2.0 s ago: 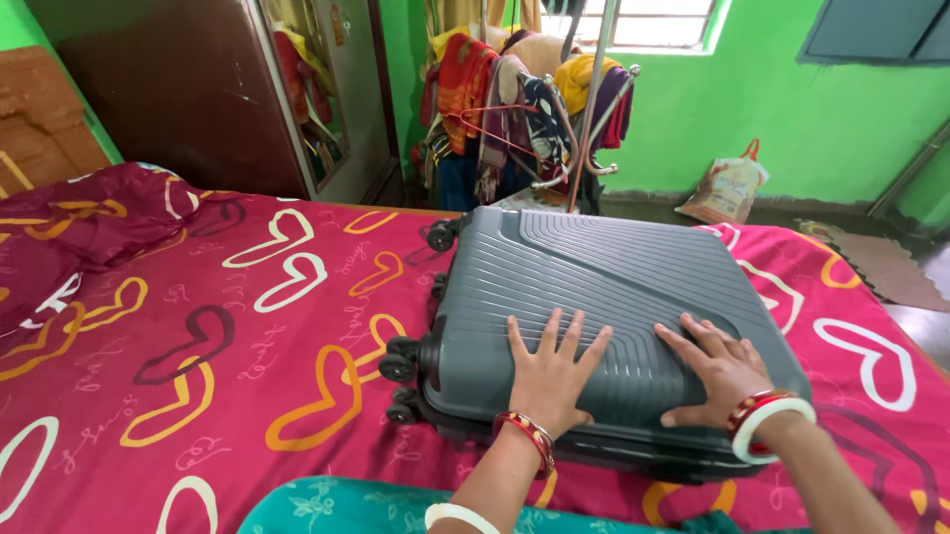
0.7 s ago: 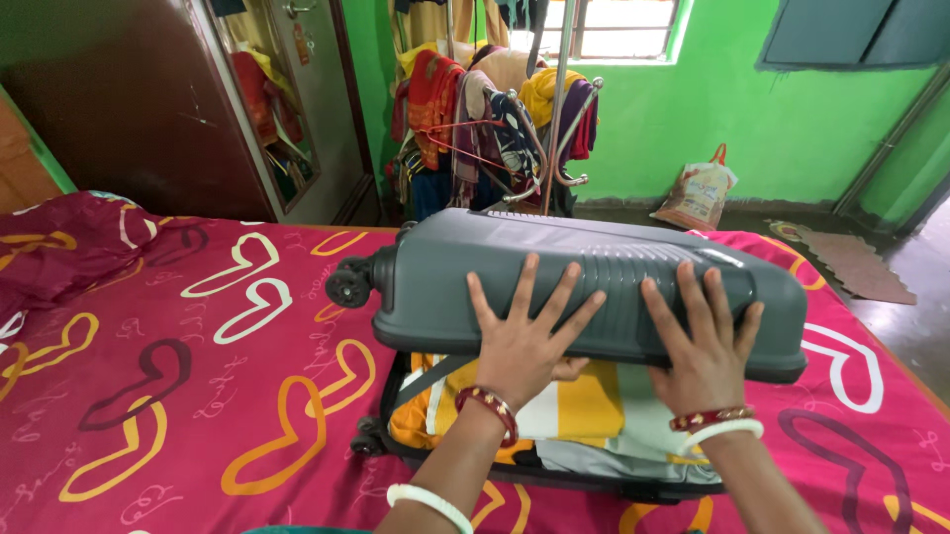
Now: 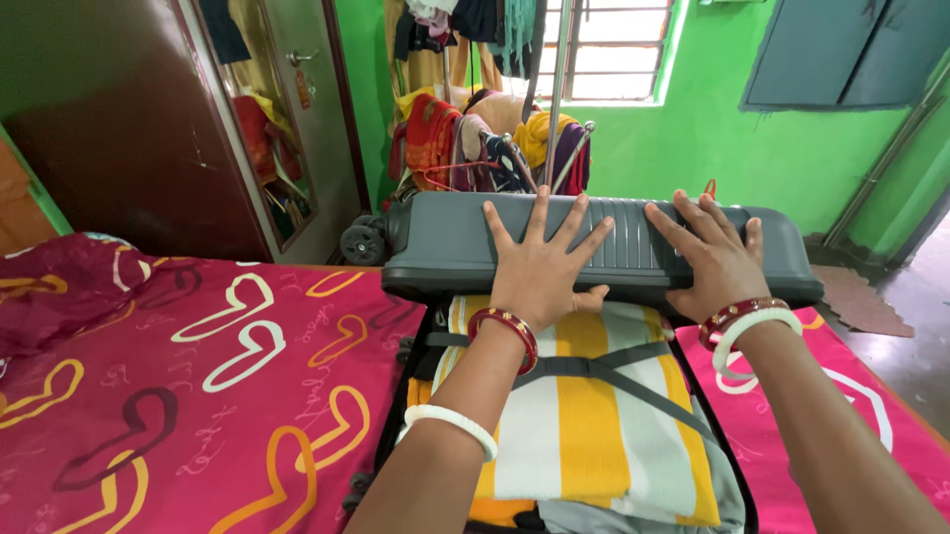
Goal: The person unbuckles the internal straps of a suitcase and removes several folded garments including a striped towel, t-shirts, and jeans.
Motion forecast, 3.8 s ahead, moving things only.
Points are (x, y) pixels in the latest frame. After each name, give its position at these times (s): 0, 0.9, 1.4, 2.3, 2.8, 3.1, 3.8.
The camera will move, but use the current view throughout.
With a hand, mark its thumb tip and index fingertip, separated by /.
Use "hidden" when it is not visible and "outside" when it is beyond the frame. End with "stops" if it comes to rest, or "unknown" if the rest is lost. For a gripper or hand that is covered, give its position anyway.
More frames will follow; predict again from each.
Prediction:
gray hard-shell suitcase: (609, 260) (603, 244) (594, 243) (585, 242) (596, 236) (583, 240) (592, 232)
left hand: (605, 296)/(610, 223) (577, 258)/(608, 183) (545, 260)/(565, 185) (554, 236)/(562, 159) (568, 304)/(577, 240) (561, 357)/(551, 310) (599, 303)/(589, 240)
right hand: (674, 301)/(650, 210) (623, 268)/(617, 189) (585, 227)/(615, 166) (588, 219)/(593, 157) (593, 214)/(599, 150) (593, 220)/(596, 146) (606, 207)/(604, 141)

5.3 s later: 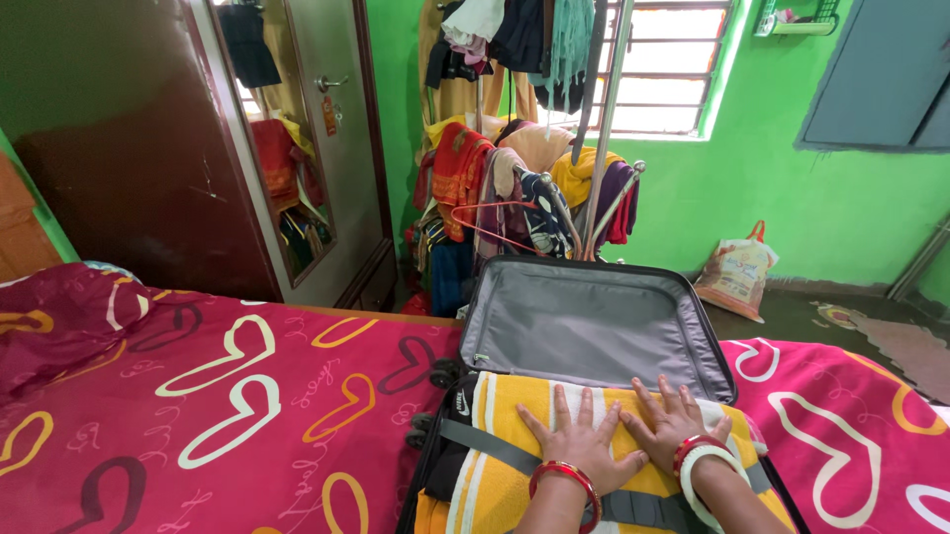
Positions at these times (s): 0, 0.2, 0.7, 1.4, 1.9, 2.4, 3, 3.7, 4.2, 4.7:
gray buckle strap: (497, 449) (497, 449) (497, 449) (497, 449) (497, 449) (497, 449) (497, 449) (497, 449) (529, 467) (541, 462)
right hand: (623, 424)/(638, 380) (623, 424)/(638, 379) (624, 423)/(640, 380) (637, 451)/(648, 408) (643, 472)/(651, 423) (647, 501)/(654, 449) (653, 520)/(654, 467) (665, 496)/(658, 441) (670, 498)/(669, 479) (682, 489)/(675, 473)

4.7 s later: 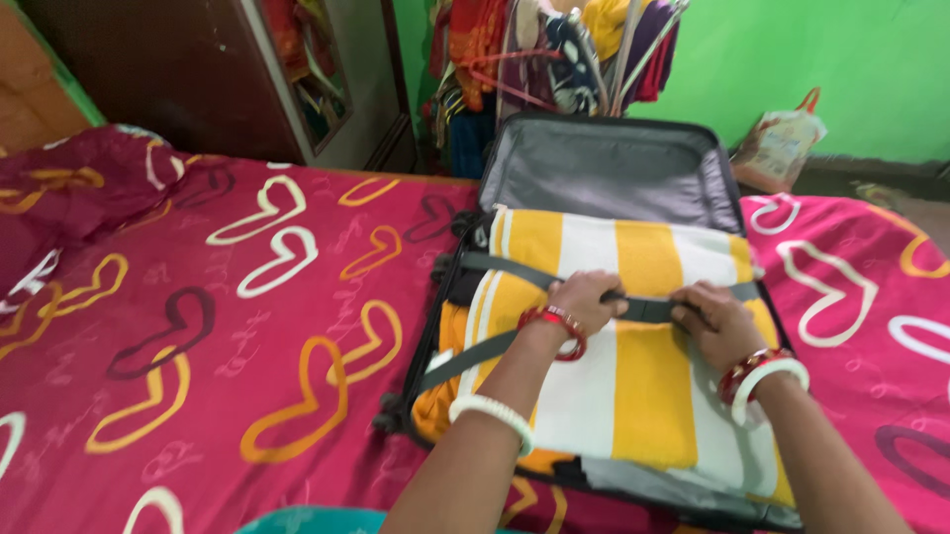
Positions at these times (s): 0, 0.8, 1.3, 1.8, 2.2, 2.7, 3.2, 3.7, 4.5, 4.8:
gray buckle strap: (552, 294) (624, 305) (616, 287) (531, 268) (520, 278) stops
gray buckle strap: (671, 310) (684, 311) (690, 290) (704, 297) (739, 307) (799, 304) (774, 287) stops
left hand: (624, 306)/(618, 302) (626, 315)/(629, 310) (611, 291)/(615, 292) (558, 271)/(556, 261) (705, 338)/(699, 275) (735, 355)/(717, 295) (687, 355)/(694, 290) (627, 331)/(632, 276) (616, 304)/(607, 266) (618, 305)/(608, 268)
right hand: (677, 312)/(672, 300) (674, 310)/(666, 306) (699, 298)/(692, 291) (715, 310)/(710, 289) (721, 313)/(733, 296) (851, 331)/(873, 296) (676, 297)/(678, 273) (626, 316)/(636, 279) (618, 310)/(630, 277) (613, 305)/(632, 274)

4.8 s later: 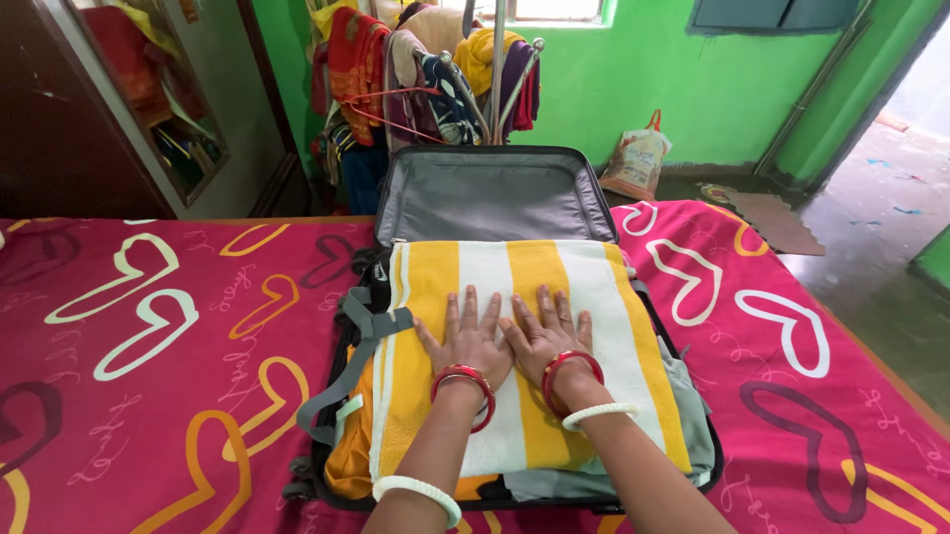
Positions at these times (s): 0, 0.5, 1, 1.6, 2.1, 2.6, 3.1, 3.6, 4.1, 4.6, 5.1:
gray buckle strap: (373, 329) (332, 339) (323, 361) (332, 353) stops
left hand: (508, 327)/(496, 292) (444, 322)/(412, 295) (402, 312)/(363, 306) (516, 331)/(479, 301) (550, 366)/(505, 316) (528, 357)/(510, 318) (529, 356)/(510, 317) (504, 341)/(492, 308) (473, 332)/(377, 307) (433, 325)/(398, 343) (490, 337)/(447, 296)

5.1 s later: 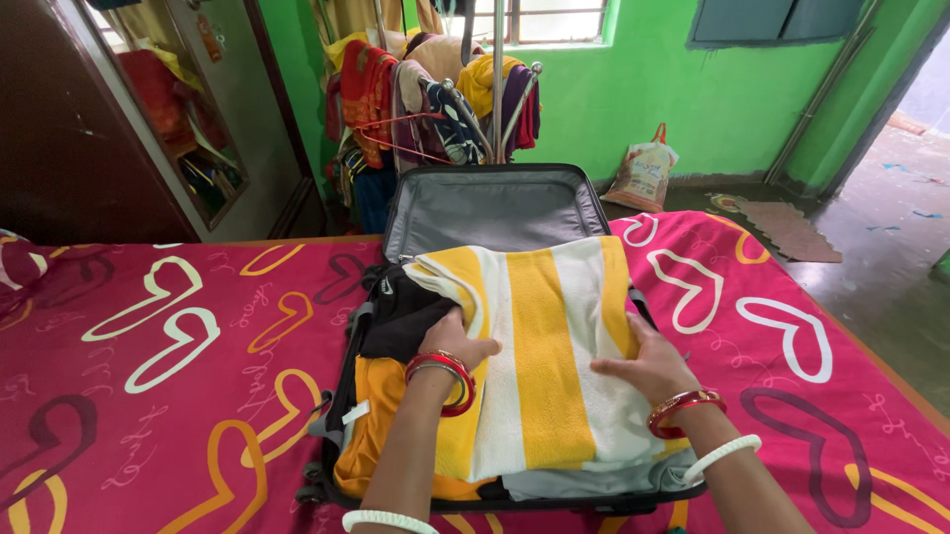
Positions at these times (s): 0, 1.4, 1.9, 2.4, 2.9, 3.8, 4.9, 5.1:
yellow and white striped towel: (531, 356) (687, 302) (794, 330) (800, 371) (813, 411) stops
gray t-shirt: (572, 482) (572, 482) (572, 482) (572, 482) (572, 482) (572, 482) (572, 482) (601, 419)
left hand: (496, 347)/(455, 310) (653, 318)/(631, 247) (762, 353)/(741, 286) (753, 389)/(705, 331) (756, 406)/(697, 355) (719, 364)/(684, 318) (578, 390)/(531, 331) (575, 395)/(511, 329)
right hand: (595, 368)/(618, 315) (715, 290)/(720, 245) (843, 324)/(847, 279) (864, 368)/(875, 333) (779, 423)/(803, 385) (734, 331)/(742, 310) (644, 390)/(669, 356) (642, 401)/(668, 370)

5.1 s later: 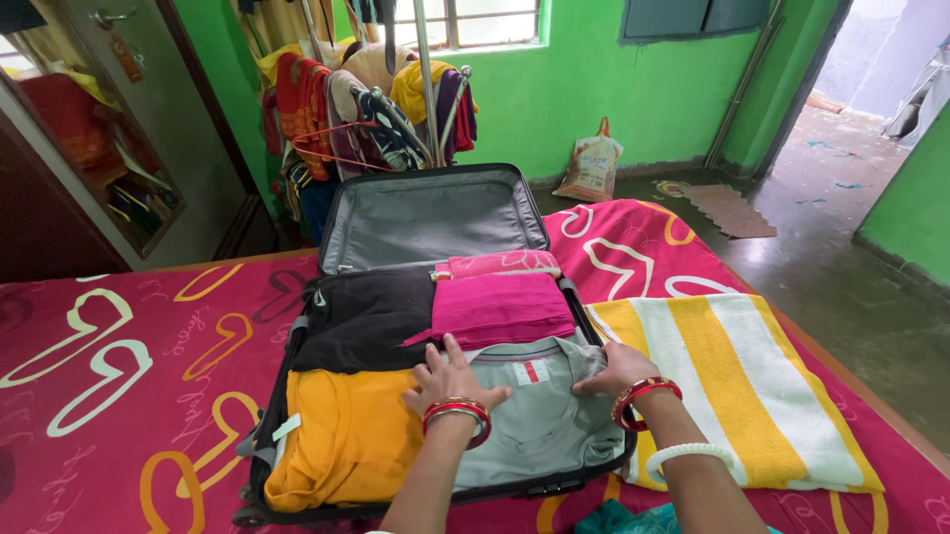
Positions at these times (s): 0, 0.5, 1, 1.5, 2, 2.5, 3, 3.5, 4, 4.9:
gray t-shirt: (531, 415) (530, 414) (528, 415) (525, 413) (531, 409) (539, 410) (543, 411) (551, 397) (580, 345) (720, 363)
left hand: (509, 394)/(445, 334) (490, 404)/(451, 356) (488, 405)/(432, 358) (491, 395)/(434, 341) (480, 397)/(464, 351) (491, 395)/(464, 354) (485, 414)/(486, 348) (488, 401)/(476, 367) (527, 340)/(510, 312) (665, 336)/(645, 312)
right hand: (577, 393)/(603, 361) (573, 400)/(570, 357) (565, 399)/(568, 366) (566, 400)/(573, 374) (568, 395)/(560, 364) (568, 414)/(568, 373) (577, 402)/(572, 372) (580, 378)/(573, 351) (628, 325)/(623, 291) (770, 334)/(770, 317)

